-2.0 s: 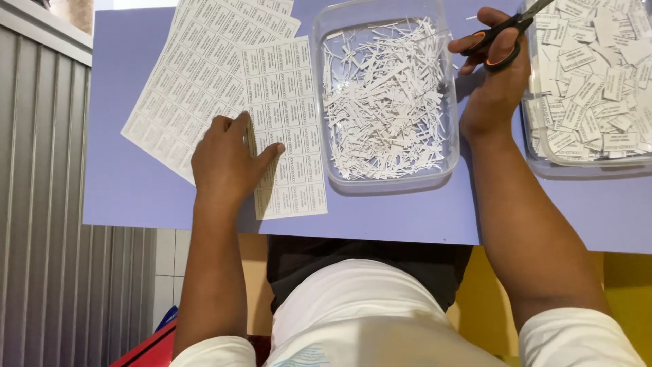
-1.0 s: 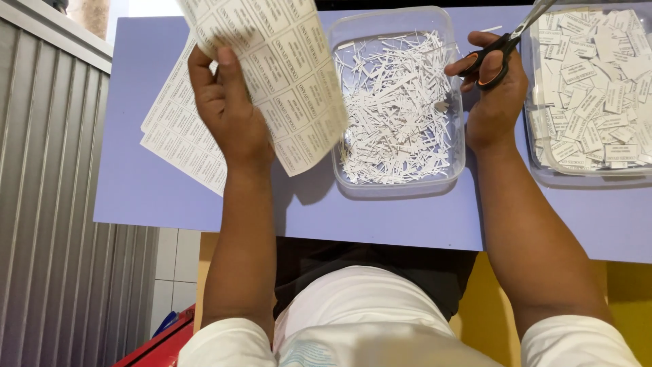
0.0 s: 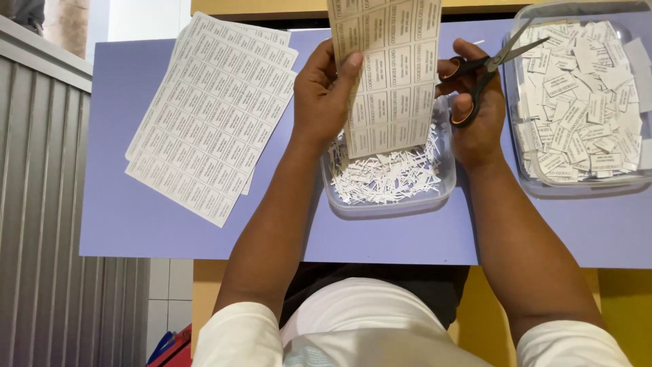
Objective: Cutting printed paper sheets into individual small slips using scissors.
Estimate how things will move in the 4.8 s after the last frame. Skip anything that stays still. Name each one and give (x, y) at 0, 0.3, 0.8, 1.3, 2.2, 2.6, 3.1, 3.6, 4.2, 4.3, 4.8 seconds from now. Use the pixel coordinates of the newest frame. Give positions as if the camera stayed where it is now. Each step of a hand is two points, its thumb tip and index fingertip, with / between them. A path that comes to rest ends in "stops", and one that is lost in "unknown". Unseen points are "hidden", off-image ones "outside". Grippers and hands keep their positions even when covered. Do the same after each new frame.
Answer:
black scissors with orange-lined handles: (489, 66) (459, 76) (462, 80) (483, 70) (422, 107) (420, 110) (415, 113) (414, 114) (413, 116) (413, 120) (411, 121)
printed label sheet: (387, 56) (354, 39) (338, 17) (372, 23) (315, 29) (339, 26) (338, 26) (338, 27) (340, 28) (368, 46) (333, 27)
left hand: (360, 57)/(363, 45) (315, 28)/(314, 15) (362, 63)/(354, 39) (377, 77)/(385, 42) (348, 70)/(337, 39) (346, 73)/(330, 37) (347, 74)/(328, 35) (346, 72)/(335, 41) (342, 75)/(325, 31) (343, 85)/(329, 39) (313, 60)/(295, 22)
right hand: (463, 101)/(459, 48) (431, 108)/(439, 67) (426, 105)/(442, 79) (439, 86)/(459, 74) (400, 148)/(402, 124) (399, 151)/(398, 134) (392, 153)/(394, 114) (390, 153)/(391, 116) (391, 153)/(391, 122) (392, 157)/(390, 113) (391, 151)/(388, 110)

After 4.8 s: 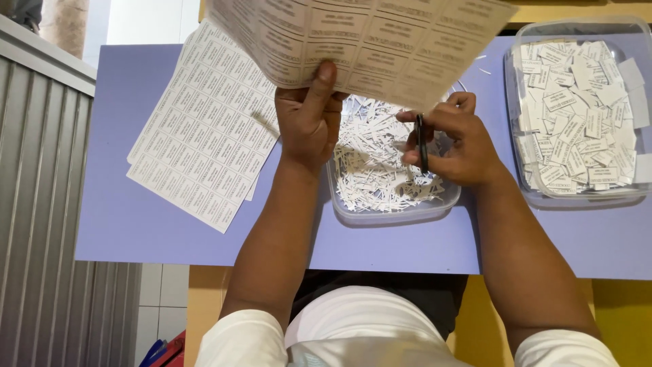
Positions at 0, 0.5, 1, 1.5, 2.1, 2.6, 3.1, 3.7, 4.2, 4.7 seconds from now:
black scissors with orange-lined handles: (422, 133) (542, 78) (520, 66) (534, 72) (451, 105) (424, 123) (423, 131) (427, 128) (427, 125) (428, 122)
printed label sheet: (351, 41) (285, 29) (279, 32) (302, 30) (280, 30) (303, 37) (349, 41) (361, 45) stops
left hand: (331, 71)/(315, 34) (257, 55)/(244, 23) (288, 51)/(286, 29) (299, 53)/(294, 30) (321, 61)/(329, 56) (356, 79)/(344, 62) (393, 89)/(388, 71) (398, 92)/(403, 93) stops
right hand: (401, 161)/(399, 121) (517, 95)/(511, 66) (506, 94)/(501, 43) (510, 95)/(510, 49) (426, 137)/(422, 124) (408, 159)/(399, 125) (401, 166)/(407, 150) (402, 166)/(406, 148) (402, 165)/(409, 148) (403, 162)/(413, 147)

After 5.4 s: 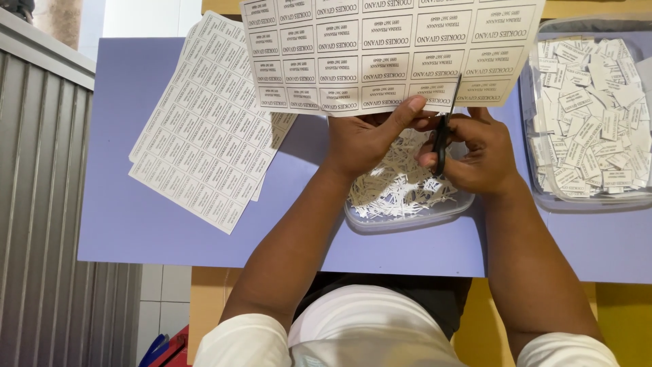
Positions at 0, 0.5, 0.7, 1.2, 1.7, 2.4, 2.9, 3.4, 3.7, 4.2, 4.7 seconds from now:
black scissors with orange-lined handles: (446, 122) (447, 119) (439, 117) (412, 125) (412, 127) (415, 127) (420, 124) (423, 121) (423, 119) (429, 116) (429, 114)
printed label sheet: (387, 49) (381, 50) (370, 60) (347, 73) (362, 70) (357, 76) (365, 79) (364, 79) (364, 82) (365, 92) (366, 95)
left hand: (425, 96)/(427, 99) (422, 101)/(424, 99) (412, 104)/(408, 98) (386, 110)/(379, 100) (381, 101)/(378, 102) (384, 106)/(381, 103) (394, 113)/(393, 114) (388, 117)/(387, 117) (392, 119)/(388, 114) (394, 135)/(391, 107) (397, 136)/(394, 105)
right hand: (419, 160)/(428, 145) (416, 159)/(417, 138) (407, 154)/(408, 138) (389, 160)/(388, 145) (390, 159)/(395, 152) (391, 161)/(399, 157) (391, 160)/(402, 156) (391, 159)/(402, 155) (394, 158)/(404, 153) (395, 152)/(402, 145) (395, 151)/(403, 147)

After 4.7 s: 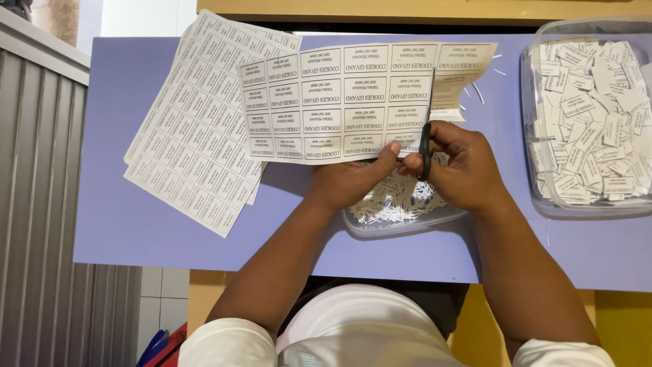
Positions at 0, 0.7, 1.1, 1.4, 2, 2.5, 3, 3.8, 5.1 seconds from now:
black scissors with orange-lined handles: (427, 122) (432, 118) (432, 117) (433, 116) (432, 117) (443, 115) (492, 122) (402, 160) (410, 162)
printed label sheet: (364, 102) (362, 109) (360, 109) (357, 112) (350, 109) (338, 104) (348, 90) (338, 77) (348, 86)
left hand: (394, 145)/(392, 112) (399, 157)/(398, 124) (398, 156)/(396, 122) (399, 156)/(393, 120) (397, 152)/(380, 117) (383, 136)/(370, 107) (350, 139)/(324, 90) (357, 119)/(345, 88) (380, 124)/(371, 103)
right hand: (392, 160)/(401, 155) (410, 154)/(402, 132) (399, 147)/(406, 144) (399, 144)/(407, 142) (401, 150)/(407, 139) (410, 146)/(428, 115) (436, 140)/(456, 119) (384, 194)/(396, 177) (387, 202)/(395, 181)

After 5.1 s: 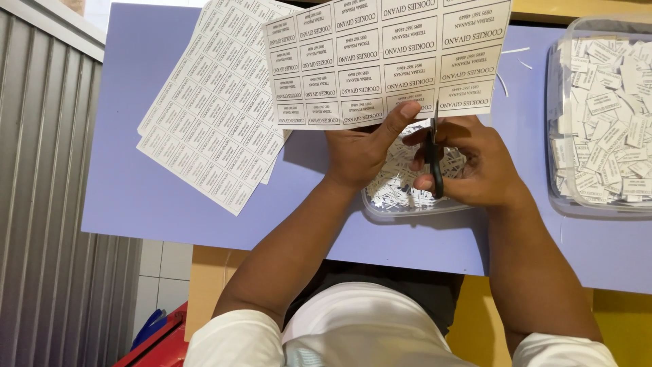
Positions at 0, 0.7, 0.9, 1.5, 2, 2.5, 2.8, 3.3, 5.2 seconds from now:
black scissors with orange-lined handles: (434, 146) (434, 137) (440, 136) (445, 133) (455, 135) (464, 128) (465, 124) (472, 127) (482, 119)
printed label sheet: (382, 61) (380, 61) (392, 63) (396, 68) (394, 76) (412, 76) (411, 79) (396, 91) (382, 105)
left hand: (411, 102)/(404, 80) (407, 100)/(403, 83) (418, 104)/(412, 86) (428, 119)/(421, 95) (433, 125)/(426, 102) (442, 135)/(438, 120) (440, 137)/(437, 120) (448, 146)/(444, 126) (440, 146)/(448, 131)
right hand: (408, 185)/(417, 165) (408, 179)/(420, 159) (412, 181)/(423, 164) (415, 170)/(429, 156) (423, 171)/(442, 164) (424, 164)/(443, 159) (436, 163)/(438, 130) (448, 168)/(440, 140) (449, 163)/(463, 158)

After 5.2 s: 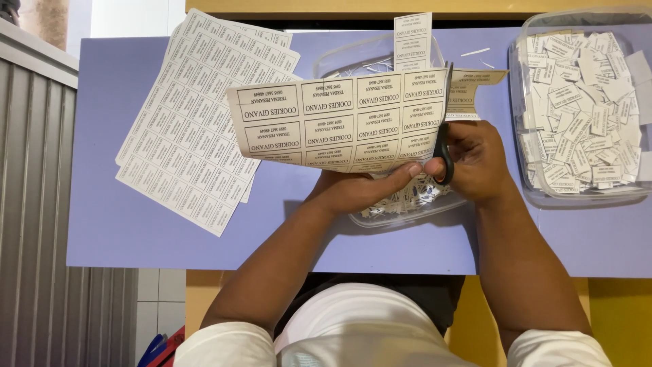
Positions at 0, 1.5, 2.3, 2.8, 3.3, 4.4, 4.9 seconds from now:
black scissors with orange-lined handles: (444, 122) (478, 113) (462, 112) (414, 147) (436, 139) stops
printed label sheet: (346, 117) (371, 93) (349, 52) (360, 52) (398, 48) (393, 55) (390, 56)
left hand: (402, 154)/(416, 136) (381, 138)/(345, 91) (364, 99)/(343, 71) (365, 80)/(366, 50) (406, 99)/(403, 76) (409, 96)/(411, 92) (405, 98)/(409, 95)
right hand: (417, 168)/(432, 161) (433, 137)/(459, 106) (418, 146)/(440, 106) (394, 181)/(400, 145) (407, 175)/(410, 140) (414, 181)/(418, 148) (412, 183)/(422, 159)

